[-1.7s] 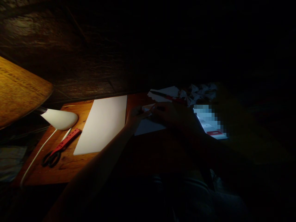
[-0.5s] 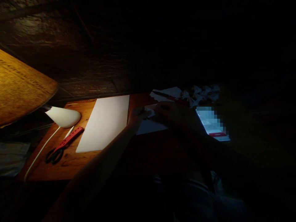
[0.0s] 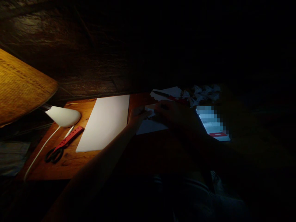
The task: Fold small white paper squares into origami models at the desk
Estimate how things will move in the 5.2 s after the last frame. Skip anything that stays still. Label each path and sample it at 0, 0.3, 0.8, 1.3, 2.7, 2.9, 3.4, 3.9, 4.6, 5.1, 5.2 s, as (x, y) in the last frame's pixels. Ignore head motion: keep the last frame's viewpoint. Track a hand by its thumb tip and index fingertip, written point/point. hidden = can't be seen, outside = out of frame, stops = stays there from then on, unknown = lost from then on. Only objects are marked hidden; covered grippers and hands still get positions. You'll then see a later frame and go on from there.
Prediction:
right hand: (155, 108)/(158, 112) (156, 110)/(158, 113) (155, 110)/(156, 113) (151, 111)/(152, 107) (154, 109)/(153, 107) (155, 108)/(154, 108) (154, 109)/(153, 108) (154, 109)/(153, 108) (153, 109)/(153, 110) stops

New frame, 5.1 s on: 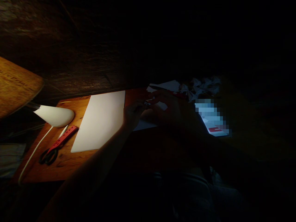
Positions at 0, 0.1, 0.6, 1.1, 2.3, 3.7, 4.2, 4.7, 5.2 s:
left hand: (147, 106)/(146, 108) (148, 106)/(146, 108) (148, 106)/(147, 109) (149, 107)/(147, 110) (150, 105)/(147, 108) (148, 109)/(147, 111) (149, 109)/(151, 110) stops

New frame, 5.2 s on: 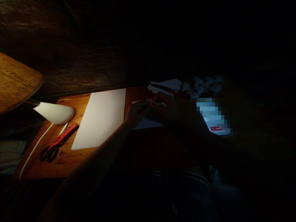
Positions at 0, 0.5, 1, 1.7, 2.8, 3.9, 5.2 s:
left hand: (153, 108)/(152, 108) (150, 109)/(154, 108) (147, 112)/(153, 107) (148, 109)/(152, 108) (148, 108)/(151, 107) (149, 108)/(152, 109) (151, 106)/(150, 110)
right hand: (150, 106)/(154, 105) (151, 105)/(154, 105) (149, 106)/(153, 106) (146, 104)/(153, 104) (148, 104)/(153, 103) (149, 103)/(156, 95) (151, 106)/(154, 108)

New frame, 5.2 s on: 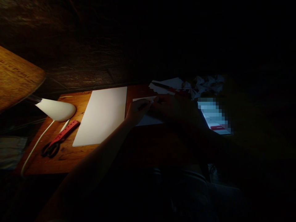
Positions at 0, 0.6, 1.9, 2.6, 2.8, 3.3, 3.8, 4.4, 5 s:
left hand: (153, 104)/(151, 108) (153, 107)/(151, 110) (152, 103)/(150, 108) (148, 100)/(145, 97) (148, 100)/(147, 99) (149, 103)/(149, 102) (149, 104)/(150, 104) (149, 103)/(150, 106) (150, 100)/(147, 101)
right hand: (152, 104)/(155, 106) (152, 107)/(156, 108) (149, 100)/(155, 104) (151, 97)/(157, 101) (151, 97)/(159, 101) (151, 97)/(158, 101) (152, 96)/(158, 100) (151, 97)/(157, 102) (149, 100)/(154, 102)

